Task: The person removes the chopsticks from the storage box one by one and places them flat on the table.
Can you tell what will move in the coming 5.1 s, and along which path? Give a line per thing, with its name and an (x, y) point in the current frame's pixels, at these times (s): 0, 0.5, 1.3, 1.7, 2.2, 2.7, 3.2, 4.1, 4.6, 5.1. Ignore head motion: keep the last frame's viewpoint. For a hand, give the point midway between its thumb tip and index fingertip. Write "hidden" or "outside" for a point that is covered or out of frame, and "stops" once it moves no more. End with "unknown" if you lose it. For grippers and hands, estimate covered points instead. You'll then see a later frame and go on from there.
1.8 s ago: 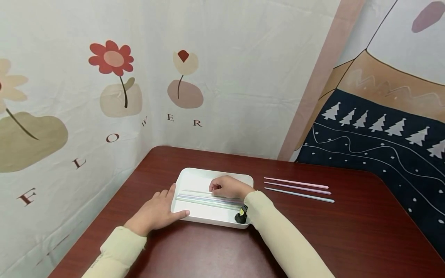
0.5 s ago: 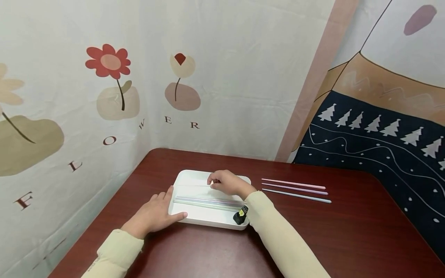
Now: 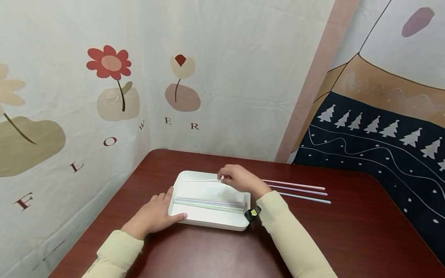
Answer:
cream chopstick: (220, 181) (249, 183) (292, 193) (301, 200) (298, 201) stops
right hand: (214, 181) (245, 185) (284, 194) (292, 200) (289, 202) (289, 203) (289, 203) (258, 189) (231, 184) (213, 190)

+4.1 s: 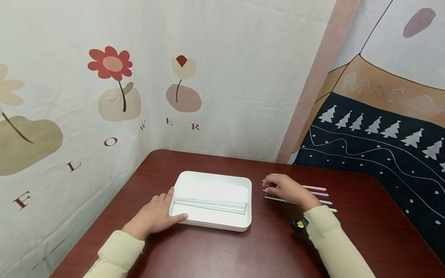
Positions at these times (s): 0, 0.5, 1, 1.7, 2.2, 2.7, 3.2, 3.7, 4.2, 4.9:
pale green chopstick: hidden hidden hidden (210, 201) (210, 201) (210, 201) (210, 199) (210, 198) (210, 197) (212, 190)
right hand: (259, 190) (232, 185) (214, 190) (205, 198) (206, 202) (206, 202) (206, 200) (205, 200) (205, 198) (208, 191)

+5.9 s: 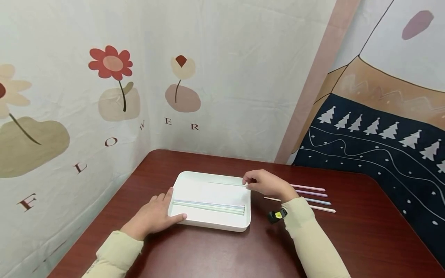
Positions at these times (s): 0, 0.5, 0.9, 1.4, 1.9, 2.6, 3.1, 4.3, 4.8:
pale green chopstick: (245, 185) (275, 192) (289, 197) (298, 204) (297, 205) (300, 209) stops
right hand: (239, 187) (269, 194) (283, 199) (292, 207) (290, 206) (292, 210) (293, 211) (249, 190) (224, 189)

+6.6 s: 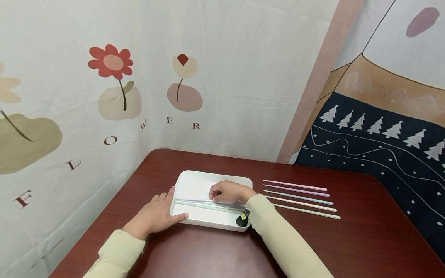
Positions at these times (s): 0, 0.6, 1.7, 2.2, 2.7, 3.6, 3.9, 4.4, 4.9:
pink chopstick: (211, 202) (210, 200) (216, 189) (235, 186) (265, 190) (302, 210) (304, 213) (307, 217) (306, 218)
right hand: (207, 201) (207, 201) (212, 190) (230, 187) (260, 192) (297, 211) (299, 214) (301, 218) (300, 220)

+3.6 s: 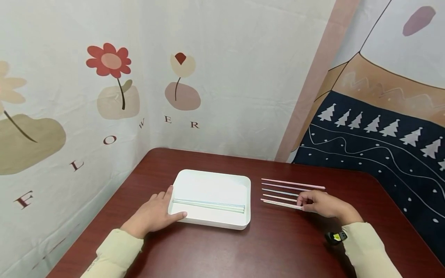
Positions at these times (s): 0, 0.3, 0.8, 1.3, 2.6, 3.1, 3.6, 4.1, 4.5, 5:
pink chopstick: (300, 208) (302, 211) (305, 214) stops
right hand: (295, 208) (297, 212) (299, 215) (298, 217) (297, 219) (297, 216) (297, 215) (279, 202) (252, 193) (226, 187)

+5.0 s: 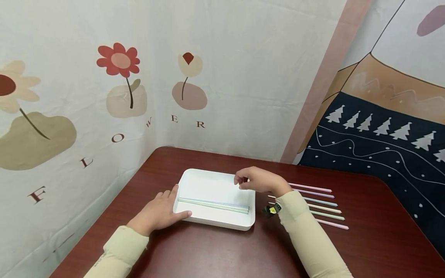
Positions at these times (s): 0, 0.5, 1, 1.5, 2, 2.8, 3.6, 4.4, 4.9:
light blue chopstick: (214, 202) (214, 202) (214, 202) (214, 202) (213, 201) (213, 197) (214, 191) (232, 186) (261, 194)
right hand: (231, 187) (216, 188) (209, 200) (209, 202) (207, 202) (208, 199) (210, 193) (226, 187) (255, 196)

